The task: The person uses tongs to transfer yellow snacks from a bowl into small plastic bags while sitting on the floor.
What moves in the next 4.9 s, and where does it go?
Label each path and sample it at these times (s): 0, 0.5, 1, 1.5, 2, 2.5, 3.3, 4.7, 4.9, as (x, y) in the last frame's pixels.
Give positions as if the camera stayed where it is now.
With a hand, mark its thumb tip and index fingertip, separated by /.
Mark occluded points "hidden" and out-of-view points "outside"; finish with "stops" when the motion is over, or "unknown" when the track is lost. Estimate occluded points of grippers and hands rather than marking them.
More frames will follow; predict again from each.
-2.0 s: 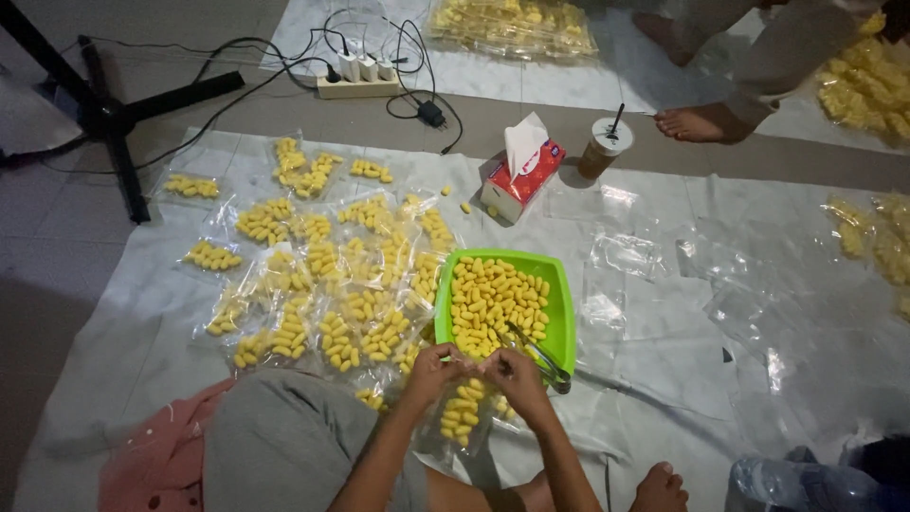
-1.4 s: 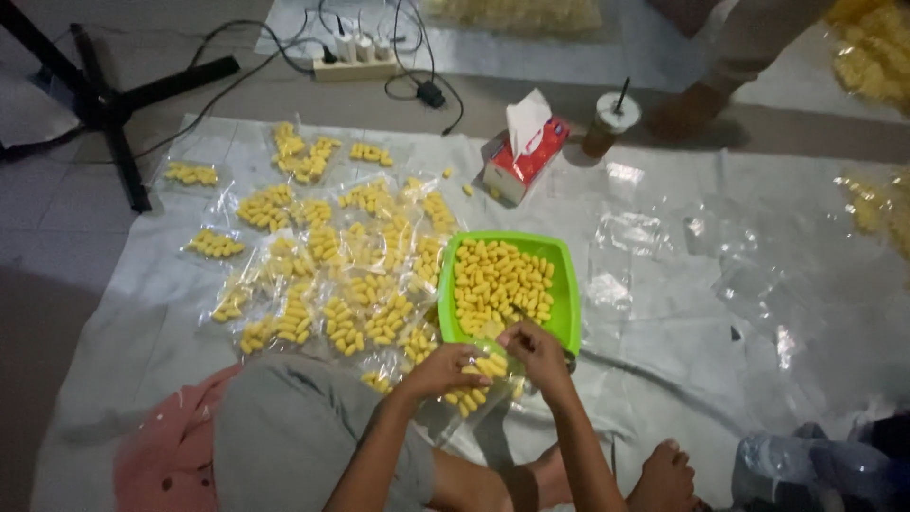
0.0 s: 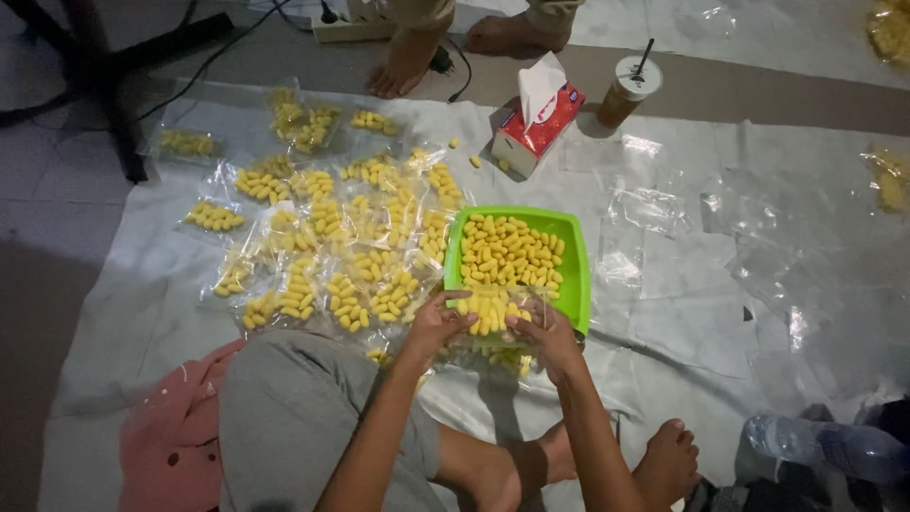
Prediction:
clear plastic bag of yellow snacks: (491, 311) (482, 300) (382, 270) (382, 277) stops
clear plastic snack bag: (619, 265) (619, 265) (619, 265) (619, 265) (613, 296) (524, 329) (502, 335) (450, 306) (449, 308)
metal tongs: hidden hidden (542, 307) (633, 295) (659, 303) (570, 305) (558, 303) (519, 302) (516, 294)
left hand: (479, 317)/(470, 295) (469, 309)/(460, 295) (412, 286)/(346, 276) (446, 307)/(426, 270) (529, 352)/(529, 295) (506, 383)/(521, 325) (528, 381)/(517, 307) (472, 322)/(444, 270) (483, 342)/(444, 268)
right hand: (506, 314)/(518, 301) (537, 292)/(528, 283) (552, 335)/(556, 308) (610, 315)/(644, 312) (622, 306)/(629, 289) (541, 328)/(541, 304) (524, 328)/(527, 293) (527, 305)/(544, 317) (521, 301)/(530, 309)

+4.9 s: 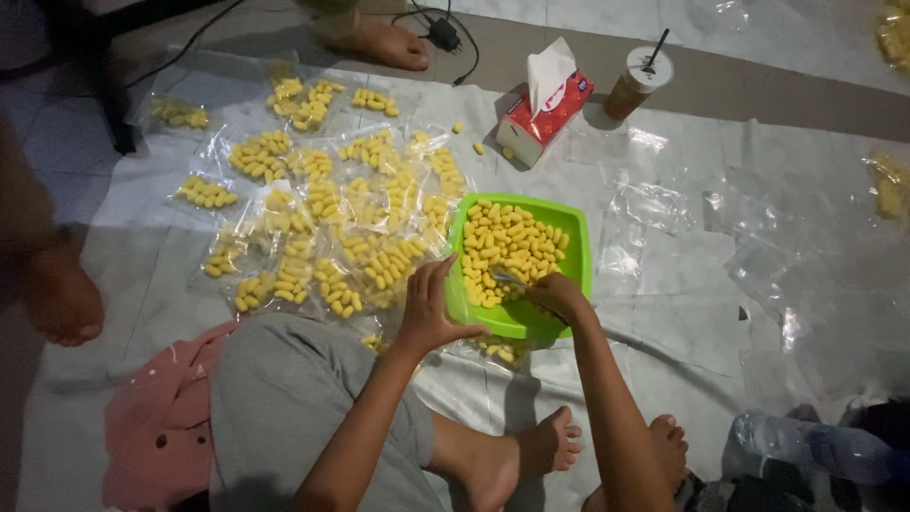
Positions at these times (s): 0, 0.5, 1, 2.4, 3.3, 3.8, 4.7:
clear plastic snack bag: (458, 296) (469, 302) (492, 322) (445, 291) (429, 295) (435, 287) (435, 301)
metal tongs: (520, 284) (526, 281) (506, 306) (548, 255) (513, 170) (491, 269) (482, 167)
single yellow snack piece: (508, 152) (508, 152) (508, 152) (508, 152) (492, 156) (433, 264) hidden
left hand: (490, 332)/(455, 256) (497, 328)/(468, 260) (514, 351)/(496, 282) (470, 299)/(429, 261) (457, 303)/(416, 269) (462, 300)/(423, 257) (460, 312)/(421, 272)
right hand: (525, 291)/(533, 299) (542, 291)/(545, 289) (505, 322)/(509, 302) (564, 275)/(557, 246) (526, 183)/(530, 187) (522, 281)/(507, 257) (491, 186)/(495, 188)

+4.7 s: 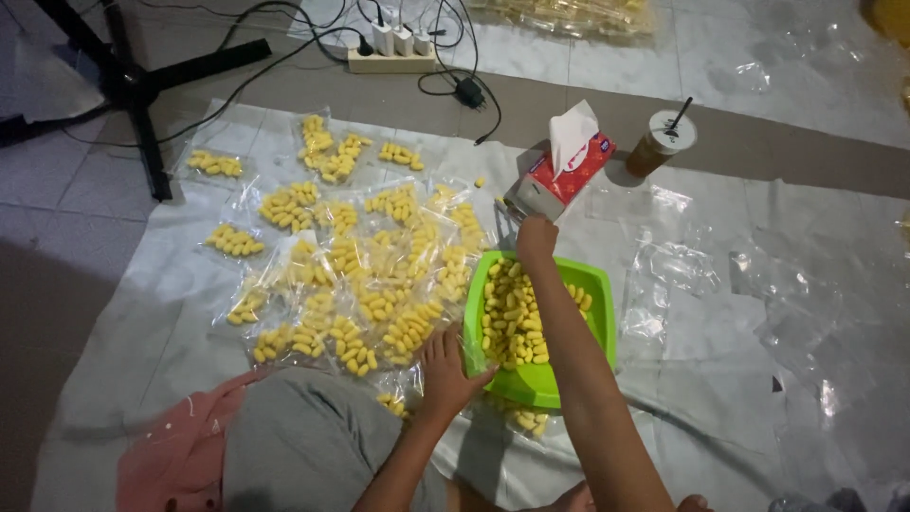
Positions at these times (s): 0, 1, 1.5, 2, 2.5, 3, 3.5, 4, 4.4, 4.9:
clear plastic snack bag: (471, 353) (465, 347) (457, 337) (444, 343) (437, 341) (472, 325) (493, 348) (477, 388) (487, 369) (510, 384)
metal tongs: (516, 215) (527, 344) (540, 292) (497, 202) (500, 199) (532, 299) (605, 310) (542, 348) (569, 353) (540, 370)
single yellow snack piece: (502, 202) (472, 339) hidden hidden hidden hidden hidden hidden hidden hidden
single yellow snack piece: (479, 182) (479, 182) (479, 182) (479, 182) (491, 184) (485, 298) hidden hidden hidden hidden
left hand: (498, 367)/(457, 323) (496, 362)/(451, 317) (479, 350)/(438, 312) (468, 350)/(423, 322) (455, 352)/(416, 324) (501, 341)/(456, 298) (527, 360)/(485, 328) (495, 422)/(469, 350) (510, 391)/(482, 335) (524, 408)/(507, 339)
right hand: (524, 234)/(529, 236) (558, 363)/(544, 338) (567, 317)/(564, 296) (498, 214)/(507, 211) (514, 214)/(511, 220) (566, 307)/(555, 288) (631, 331)/(630, 304) (546, 353)/(557, 368) (592, 363)/(593, 373) (553, 381)/(551, 371)

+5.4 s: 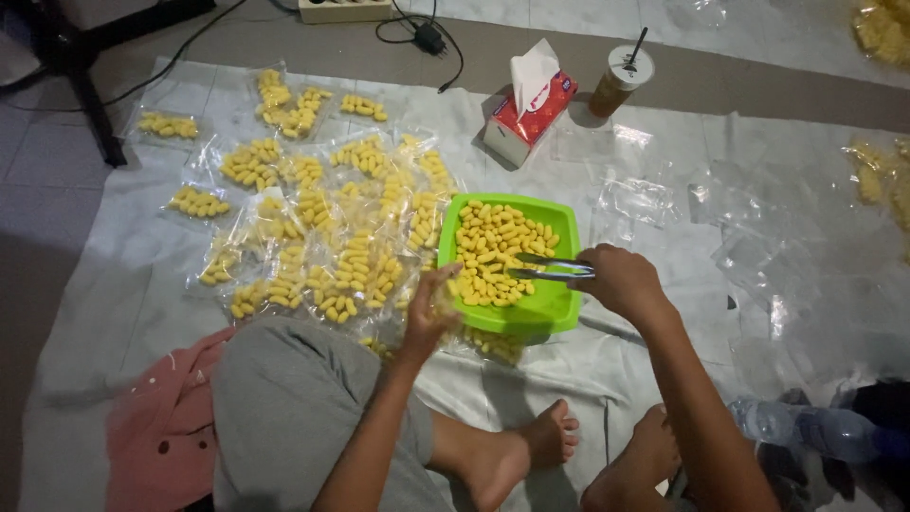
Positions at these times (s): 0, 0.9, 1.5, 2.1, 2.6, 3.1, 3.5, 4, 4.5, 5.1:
clear plastic snack bag: (446, 302) (458, 363) (456, 366) (458, 361) (463, 363) (453, 330) (456, 317) (464, 310) (472, 307) (459, 325)
metal tongs: (552, 267) (510, 311) (500, 327) (512, 321) (510, 325) (546, 266) (555, 258) (524, 269) (536, 267) (557, 275)
left hand: (469, 319)/(454, 270) (455, 304)/(491, 311) (451, 306)/(478, 304) (458, 314)/(507, 320) (478, 369)/(490, 323) (471, 307)/(463, 282) (476, 318)/(461, 305) (483, 323)/(456, 283) (489, 322)/(479, 299) (469, 289)/(472, 288)
right hand: (574, 288)/(577, 267) (538, 311)/(532, 301) (523, 325)/(520, 316) (537, 319)/(536, 314) (536, 318)/(530, 313) (565, 276)/(569, 272) (577, 262)/(574, 251) (543, 271)/(541, 256) (553, 268)/(552, 253) (576, 286)/(577, 278)

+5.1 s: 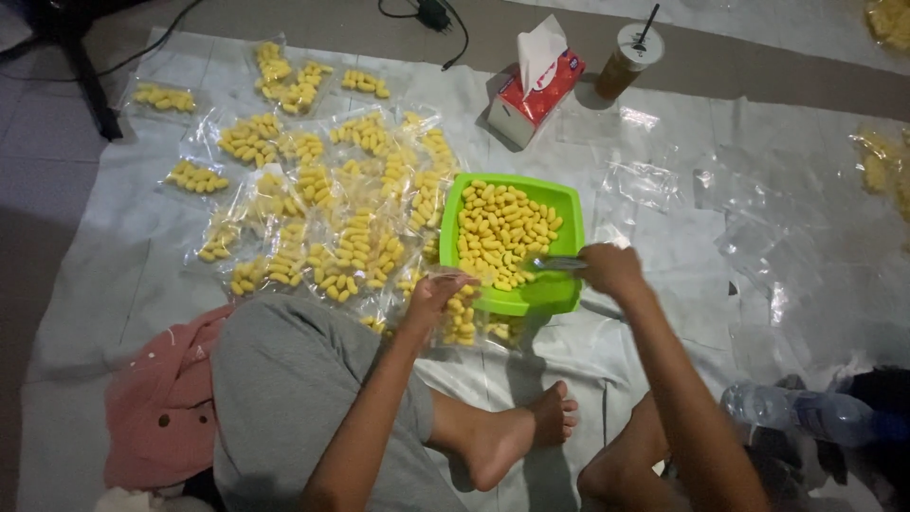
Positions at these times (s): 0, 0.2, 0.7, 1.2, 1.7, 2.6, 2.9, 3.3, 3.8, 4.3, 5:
clear plastic snack bag: (459, 311) (457, 313) (472, 319) (473, 322) (472, 320) (470, 319) (477, 322) (473, 317) (483, 341) (475, 334) (482, 305)
metal tongs: (559, 263) (538, 273) (578, 281) stops
left hand: (471, 276)/(473, 274) (468, 278)/(466, 277) (468, 278)/(470, 280) (461, 278)/(459, 282) (461, 280)/(459, 282) (462, 285)/(457, 292) (471, 289)/(463, 299) (477, 305)/(466, 285) (476, 348)/(474, 323) (471, 336)/(466, 321) (476, 329)/(462, 312)
right hand: (578, 275)/(580, 267) (560, 291)/(564, 278) (493, 285)/(492, 282) (491, 290)/(489, 288) (485, 294)/(485, 288) (484, 302)/(485, 297) (478, 299)/(483, 298) (480, 295)/(480, 290) (486, 302)/(488, 305) (496, 300)/(495, 306) (469, 308)/(477, 296)

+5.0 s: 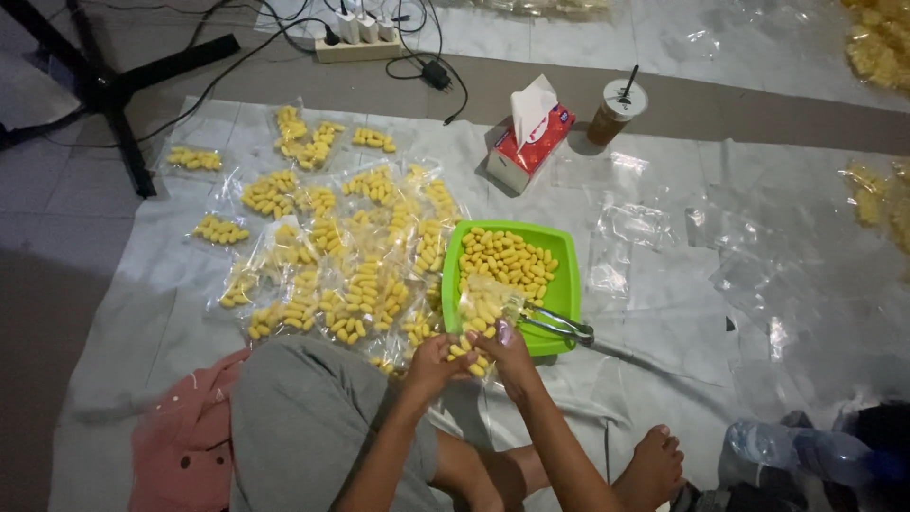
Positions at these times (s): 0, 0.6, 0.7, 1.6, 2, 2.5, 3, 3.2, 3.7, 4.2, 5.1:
clear plastic snack bag: (476, 330) (387, 276) (394, 268) (375, 277) stops
empty clear plastic bag: (610, 276) (610, 276) (611, 262) (618, 284) (630, 302) (669, 288) (610, 287) (582, 305) (453, 383) (459, 425) (431, 392)
metal tongs: (553, 323) (553, 323) (553, 323) (553, 323) (553, 323) (553, 323) (553, 323) (553, 323) (553, 323) (553, 323) (500, 333)
left hand: (477, 355)/(464, 338) (411, 333)/(371, 297) (420, 340)/(384, 300) (424, 328)/(382, 291) (544, 407)/(545, 429) unknown
right hand: (470, 334)/(478, 323) (615, 285)/(628, 274) (606, 288)/(628, 269) (636, 292)/(632, 283) (668, 296)/(665, 290) (691, 273)/(684, 264) (646, 264)/(637, 259) (645, 266)/(639, 255) (538, 376)/(521, 370) (495, 385)/(489, 383) (527, 345)/(529, 324)

